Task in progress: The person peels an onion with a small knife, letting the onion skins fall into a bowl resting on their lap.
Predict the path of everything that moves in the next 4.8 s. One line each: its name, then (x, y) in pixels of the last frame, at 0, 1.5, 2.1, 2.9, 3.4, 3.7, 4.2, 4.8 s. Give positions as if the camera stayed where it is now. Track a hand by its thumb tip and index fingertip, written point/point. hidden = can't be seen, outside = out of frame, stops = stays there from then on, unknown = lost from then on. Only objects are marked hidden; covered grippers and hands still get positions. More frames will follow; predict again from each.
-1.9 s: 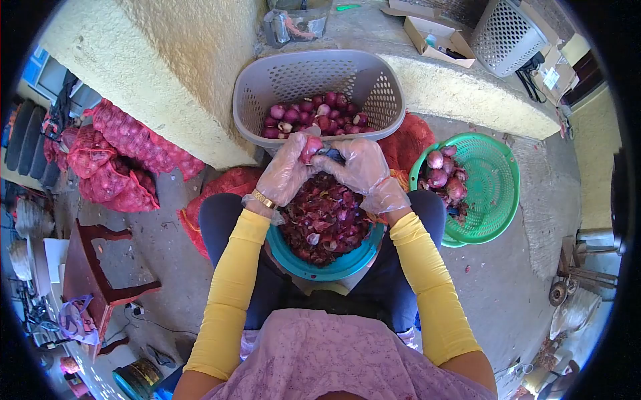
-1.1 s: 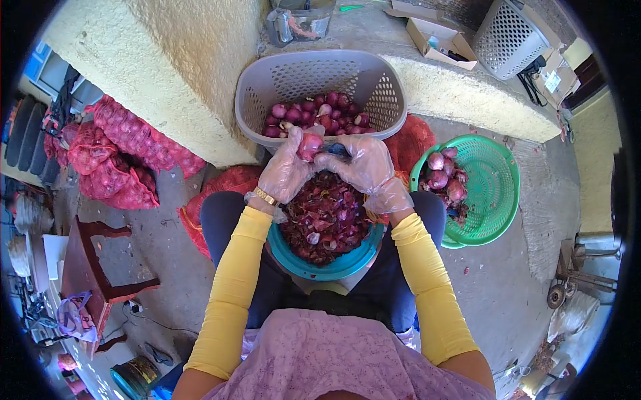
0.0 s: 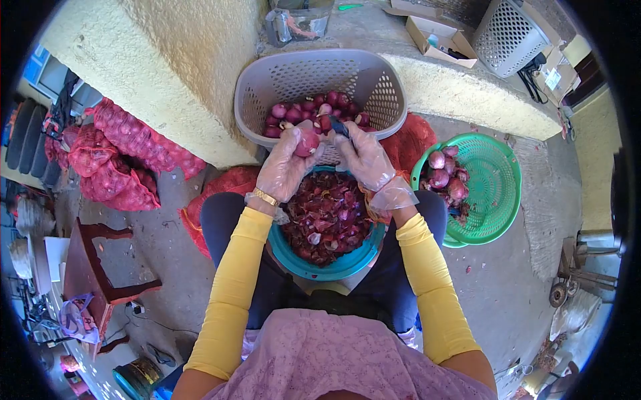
red onion: (306, 142) (312, 145) (315, 146) (316, 148) (314, 152) (316, 147) (306, 139) (314, 143)
small knife with dark blue handle: (338, 127) (339, 146) (337, 151) (340, 151) (343, 151) (341, 152) (338, 156) (337, 147)
left hand: (289, 128)/(308, 126) (328, 158)/(313, 120) (326, 157)/(318, 125) (330, 164)/(323, 123) (326, 172)/(323, 129) (312, 144)/(324, 126) (285, 128)/(305, 118) (296, 133)/(318, 121)
right hand: (336, 140)/(340, 136) (321, 163)/(337, 150) (320, 161)/(326, 150) (323, 165)/(330, 145) (326, 156)/(324, 147) (324, 156)/(327, 153) (321, 168)/(322, 150) (321, 161)/(329, 141)

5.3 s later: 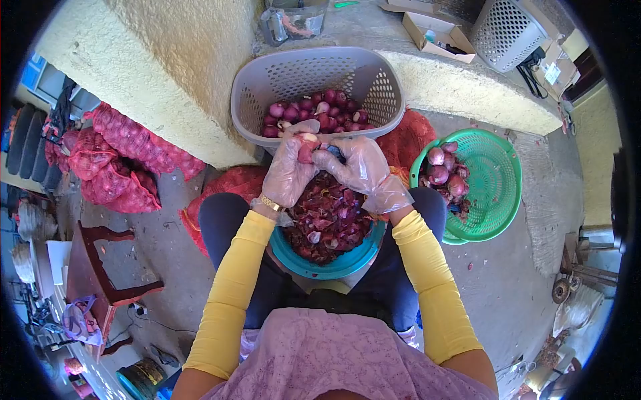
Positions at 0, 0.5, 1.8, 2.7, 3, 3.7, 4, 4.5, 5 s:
red onion: (306, 148) (304, 145) (308, 147) (292, 140) (297, 141) (299, 138) (302, 143) (305, 141) (296, 135)
small knife with dark blue handle: (332, 151) (326, 169) (333, 160) (331, 178) (331, 175) (326, 183) (334, 160) (330, 153) (314, 193)
left hand: (293, 136)/(311, 124) (275, 129)/(307, 122) (288, 130)/(306, 125) (262, 125)/(294, 121) (276, 125)/(296, 122) (300, 158)/(302, 114) (290, 136)/(300, 115) (290, 136)/(305, 117) (277, 127)/(293, 115)
right hand: (315, 158)/(317, 143) (315, 185)/(323, 165) (312, 161)/(321, 154) (318, 196)/(330, 176) (315, 189)/(328, 173) (320, 198)/(338, 184) (312, 187)/(324, 167) (312, 167)/(324, 148) (309, 208)/(307, 192)

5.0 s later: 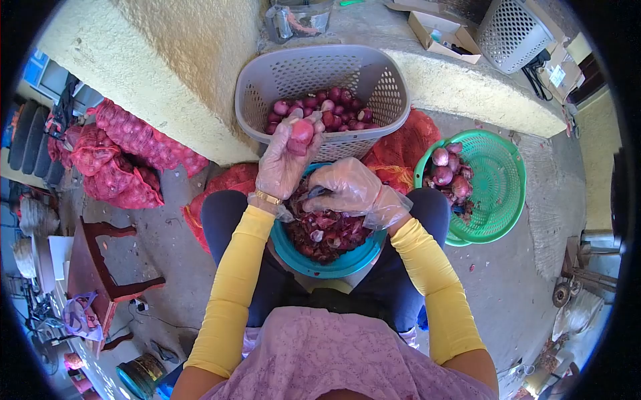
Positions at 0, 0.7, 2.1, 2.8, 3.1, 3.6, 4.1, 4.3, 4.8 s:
red onion: (301, 133) (301, 144) (309, 146) (310, 150) (300, 144) (312, 147) (315, 143) (314, 140) (293, 128)
small knife with dark blue handle: (317, 192) (330, 145) (333, 155) (330, 161) (334, 147) (343, 139) (347, 135) (348, 136) (337, 161)
left hand: (281, 125)/(298, 113) (283, 125)/(301, 124) (296, 130)/(306, 119) (299, 133)/(307, 126) (284, 126)/(298, 116) (302, 132)/(311, 118) (323, 148)/(319, 120) (323, 146)/(318, 119) (293, 124)/(293, 108)
right hand: (312, 207)/(311, 191) (323, 154)/(325, 140) (314, 163)/(325, 154) (315, 171)/(330, 159) (315, 165)/(323, 145) (322, 147)/(325, 137) (330, 138)/(332, 133) (333, 137)/(332, 139) (318, 174)/(320, 171)

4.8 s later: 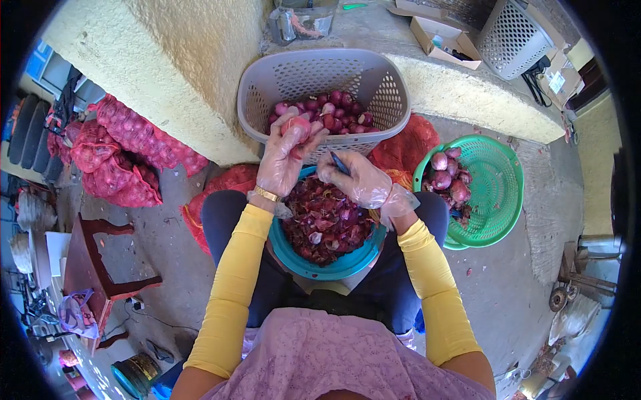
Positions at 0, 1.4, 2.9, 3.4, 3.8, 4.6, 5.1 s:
red onion: (295, 130) (314, 149) (303, 188) (312, 183) (315, 188) (305, 184) (303, 175)
small knife with dark blue handle: (339, 163) (338, 151) (350, 179) (343, 181) (334, 200) (336, 230) (347, 203)
left hand: (296, 126)/(296, 109) (310, 136)/(316, 125) (290, 180)/(301, 167) (300, 176)/(312, 163) (304, 177)/(310, 167) (292, 169)/(303, 171) (281, 163)/(305, 157)
right hand: (319, 176)/(321, 173) (325, 155)/(326, 147) (323, 186)/(323, 181) (330, 182)/(333, 181) (323, 205)/(325, 196) (326, 238)/(325, 225) (334, 213)/(346, 199)

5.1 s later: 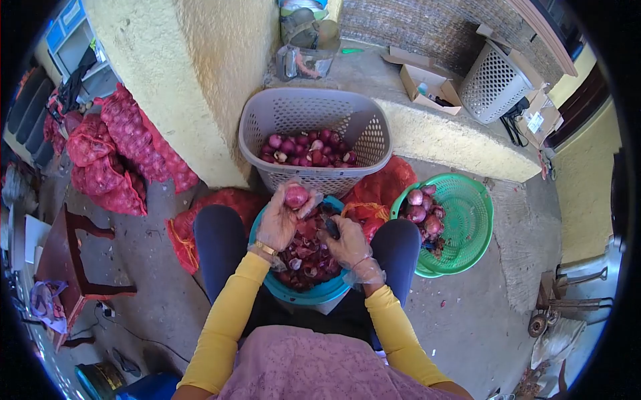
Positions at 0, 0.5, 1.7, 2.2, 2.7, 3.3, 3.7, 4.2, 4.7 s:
red onion: (295, 197) (294, 195) (288, 193) (306, 206) (319, 213) (315, 219) (316, 217) (321, 221) (314, 219)
small knife with dark blue handle: (330, 227) (332, 208) (339, 196) (338, 208) (346, 215) (342, 218) stops
left hand: (278, 184)/(298, 182) (275, 183)/(299, 179) (268, 180)/(293, 181) (287, 183)/(312, 190) (299, 193)/(324, 196) (293, 192)/(323, 202) (297, 189)/(325, 196) (300, 194)/(328, 201) (292, 202)/(311, 191)
right hand: (318, 235)/(330, 223) (326, 218)/(324, 211) (334, 206)/(333, 201) (320, 228)/(335, 208) (322, 237)/(346, 209) (321, 250)/(348, 214) (321, 247)/(348, 208) (321, 248)/(349, 216) (319, 239)/(348, 217)

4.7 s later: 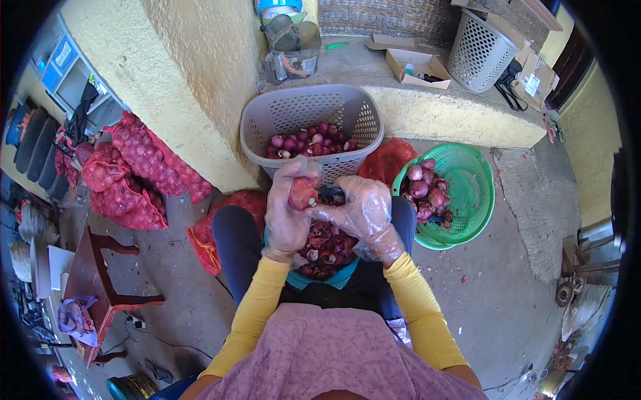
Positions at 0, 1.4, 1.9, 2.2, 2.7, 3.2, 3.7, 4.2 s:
right hand: (311, 212)/(336, 190) (311, 210)/(329, 182) (308, 212)/(327, 184) (310, 211)/(327, 182) (305, 209)/(324, 182) (307, 209)/(322, 181) (306, 205)/(323, 184) (305, 203)/(321, 187)

